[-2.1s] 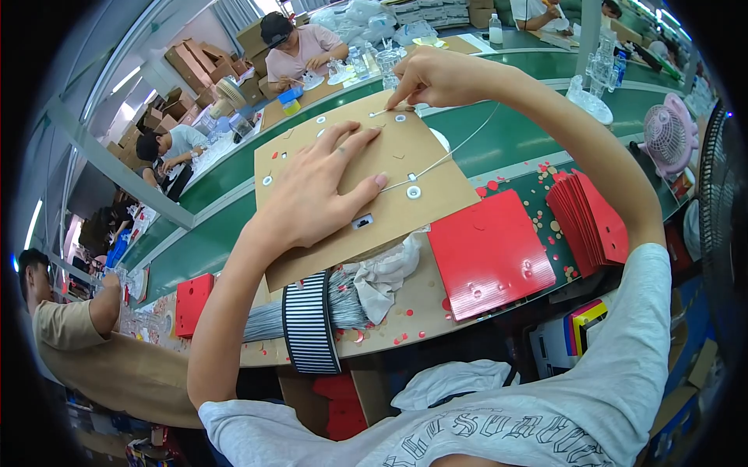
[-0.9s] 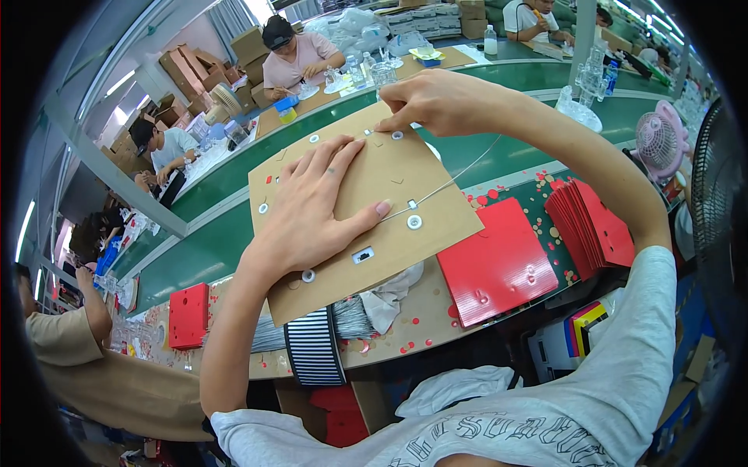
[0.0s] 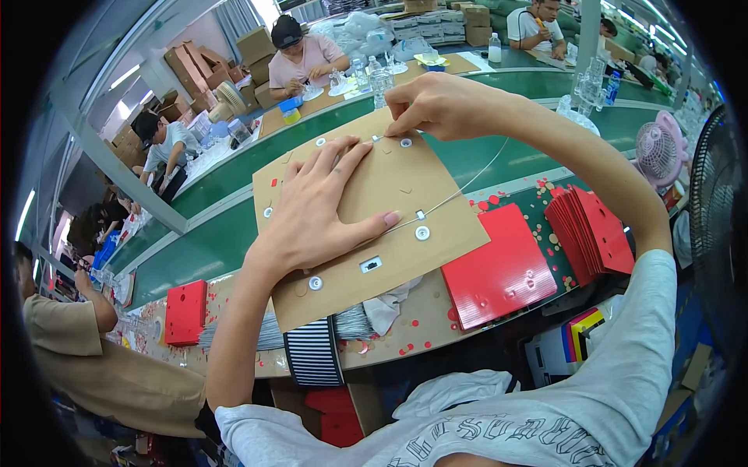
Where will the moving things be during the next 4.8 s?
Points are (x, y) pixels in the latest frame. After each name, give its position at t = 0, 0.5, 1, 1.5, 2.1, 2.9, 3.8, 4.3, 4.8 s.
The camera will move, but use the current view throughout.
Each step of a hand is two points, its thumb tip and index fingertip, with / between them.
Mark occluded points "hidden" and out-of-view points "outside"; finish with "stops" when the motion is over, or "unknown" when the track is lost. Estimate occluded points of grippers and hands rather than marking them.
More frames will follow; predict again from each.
red-and-brown cardboard backing sheet: (367, 214) (373, 218) (376, 218) (369, 210) (365, 202) (373, 191) (388, 191) (390, 201) (388, 203)
silver twist-tie wire: (467, 184) (473, 190) (470, 191) (419, 214) (415, 206) (457, 176) (475, 168) (477, 174) (476, 178)
left hand: (382, 219)/(361, 145) (394, 226)/(366, 145) (400, 217)/(355, 115) (373, 134)/(361, 127) (333, 132)/(323, 136) (278, 131)/(279, 129) (302, 166)/(286, 132) stops
right hand: (412, 125)/(389, 136) (410, 138)/(397, 141) (409, 137)/(398, 137) (399, 178)/(389, 166) (389, 169)/(402, 161) (330, 139)/(320, 136) (350, 147)/(329, 156) (351, 143)/(320, 158) (343, 152)/(327, 159)

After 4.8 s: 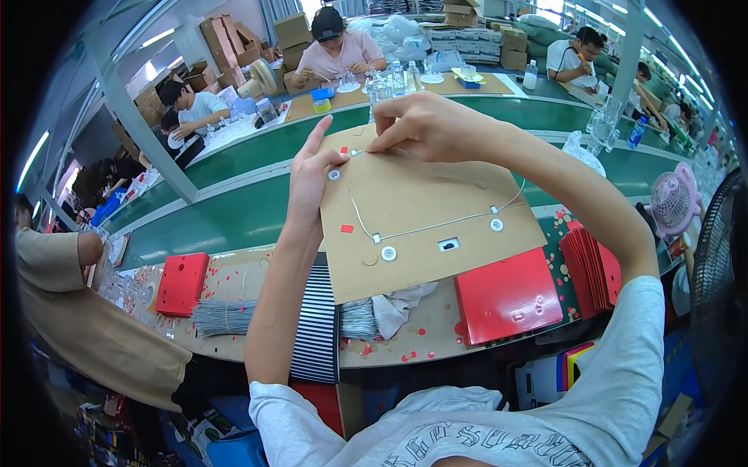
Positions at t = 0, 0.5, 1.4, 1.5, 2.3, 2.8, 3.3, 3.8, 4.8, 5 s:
red-and-brown cardboard backing sheet: (423, 207) (421, 203) (428, 200) (426, 200) (425, 193) (428, 190) (424, 196) (421, 189) (407, 172) (402, 176)
silver twist-tie wire: (515, 197) (514, 192) (519, 190) (518, 189) (510, 187) (510, 185) (494, 195) (504, 179) (476, 170) (472, 168)
left hand: (342, 154)/(331, 119) (341, 151)/(331, 119) (344, 150)/(332, 120) (341, 149)/(330, 118) (341, 151)/(327, 120) (348, 147)/(335, 112) (331, 143)/(327, 144) (333, 133)/(325, 143) (326, 114)/(332, 125) (323, 114)/(328, 126)
right hand: (391, 147)/(373, 151) (391, 144)/(369, 150) (393, 144)/(372, 150) (390, 145)/(369, 151) (381, 140)/(371, 143) (380, 144)/(372, 143) (373, 148)/(364, 144) (473, 138)/(478, 118) (477, 154)/(477, 143) (483, 153)/(476, 142)

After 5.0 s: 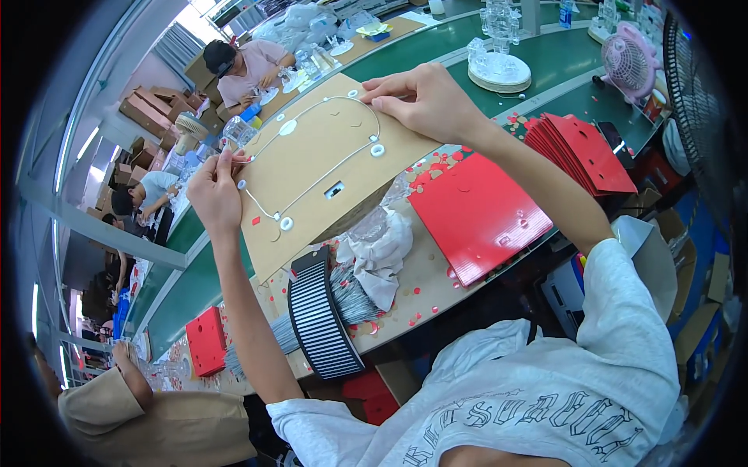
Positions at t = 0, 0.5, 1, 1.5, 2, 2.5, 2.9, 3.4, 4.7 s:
red-and-brown cardboard backing sheet: (316, 163) (313, 161) (307, 157) (308, 158) (306, 173) (321, 174) (326, 172) (329, 183) (330, 187)
silver twist-tie wire: (379, 121) (368, 124) (359, 116) (353, 117) (318, 172) (337, 187) (344, 184) (344, 199) (351, 205)
clear crystal ornament with round white base: (366, 212) (355, 215) (357, 212) (359, 206) (346, 218) (365, 229) (367, 227) (370, 236) hidden
left hand: (226, 148)/(237, 154) (219, 149)/(230, 155) (222, 143)/(229, 157) (214, 147)/(223, 158) (188, 158)/(200, 160) (257, 153)/(252, 139) (263, 144)/(259, 142) (262, 144)/(258, 140) (265, 149)/(263, 139)
right hand: (377, 103)/(368, 96) (368, 107)/(345, 104) (384, 136)/(375, 120) (369, 125)/(353, 115) (256, 171)/(257, 144) (284, 127)/(308, 106) (284, 109)/(274, 104) (283, 122)/(278, 121) (283, 133)/(276, 133)

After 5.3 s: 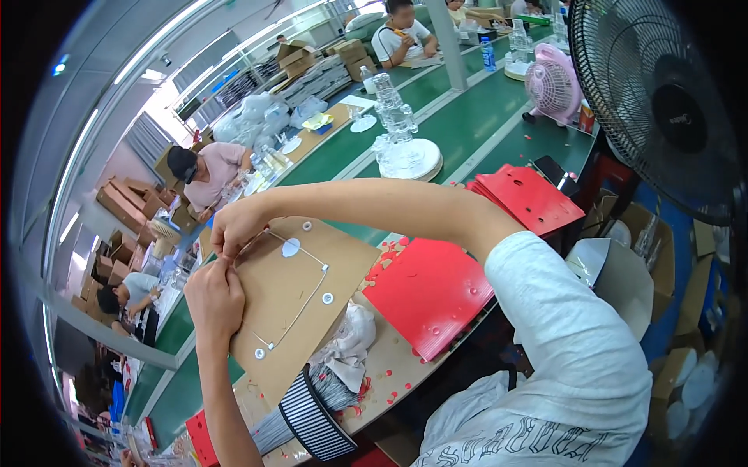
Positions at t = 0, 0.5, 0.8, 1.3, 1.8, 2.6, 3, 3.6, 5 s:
red-and-brown cardboard backing sheet: (286, 286) (287, 284) (289, 278) (288, 275) (294, 275) (295, 272) (300, 278) (307, 257) (284, 294)
silver twist-tie wire: (300, 311) (305, 299) (304, 287) (305, 283) (306, 285) (310, 283) (317, 289) (320, 283) hidden
clear crystal ornament with round white base: hidden hidden (319, 332) (318, 327) (314, 334) (315, 334) (325, 331) (338, 326) (291, 241)
left hand: (228, 268)/(228, 266) (233, 266)/(228, 264) (226, 264)/(224, 257) (228, 261)/(223, 249) (228, 262)/(230, 240) (234, 272)/(235, 260) (238, 275)/(238, 263) (243, 270)/(246, 258) outside
right hand: (227, 262)/(230, 263) (222, 262)/(227, 263) (235, 244)/(236, 234) (236, 255)/(245, 238) (242, 248)/(240, 243) (242, 248)/(241, 238) (244, 253)/(245, 240) (311, 204)/(307, 197) (306, 222)/(297, 228)

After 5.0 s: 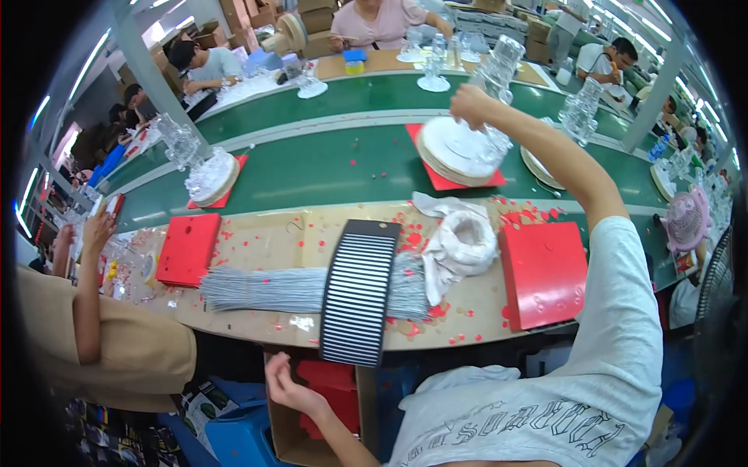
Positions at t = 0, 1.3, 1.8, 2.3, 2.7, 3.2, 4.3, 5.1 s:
clear crystal ornament with round white base: (470, 128) (441, 66) stops
clear crystal ornament with round white base: (563, 138) (563, 138) (540, 137) (457, 165) (322, 221) (406, 190) (473, 162) (482, 157)
right hand: (477, 126)/(462, 122) (567, 91)/(572, 78) (566, 88)/(573, 70) unknown

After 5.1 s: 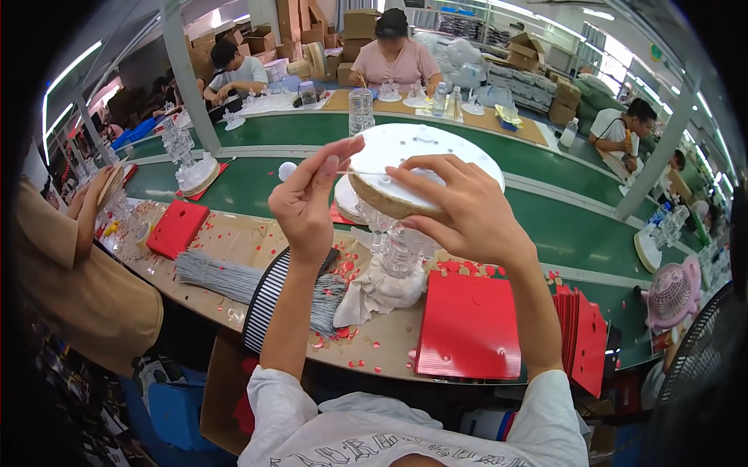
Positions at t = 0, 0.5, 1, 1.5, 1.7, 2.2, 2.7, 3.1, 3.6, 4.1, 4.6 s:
clear crystal ornament with round white base: (409, 198) (404, 201) (419, 196) (416, 200) (411, 198) (420, 199) (408, 217) (403, 231) stops
red-and-brown cardboard backing sheet: (589, 344) (589, 344) (589, 344) (589, 344) (589, 343) (630, 311) (422, 123) (401, 170) (401, 162) (407, 167) (402, 171)
left hand: (327, 158)/(340, 139) (329, 169)/(320, 183) (343, 149)/(338, 184) (333, 141)/(328, 173) (329, 143)/(325, 174) (342, 154)/(342, 179) (337, 170)/(344, 196) (322, 190)/(335, 202) (303, 173)/(340, 207) (322, 154)/(324, 153) (349, 151)/(358, 129)
right hand: (410, 219)/(394, 170) (400, 222)/(378, 178) (493, 211)/(513, 178) (565, 345)/(582, 347) (561, 350)/(581, 348) (649, 324)/(649, 321) (535, 151)/(525, 143) (488, 174)/(486, 153) (468, 175)/(480, 156) (468, 188)/(486, 169) (451, 157)/(457, 132)

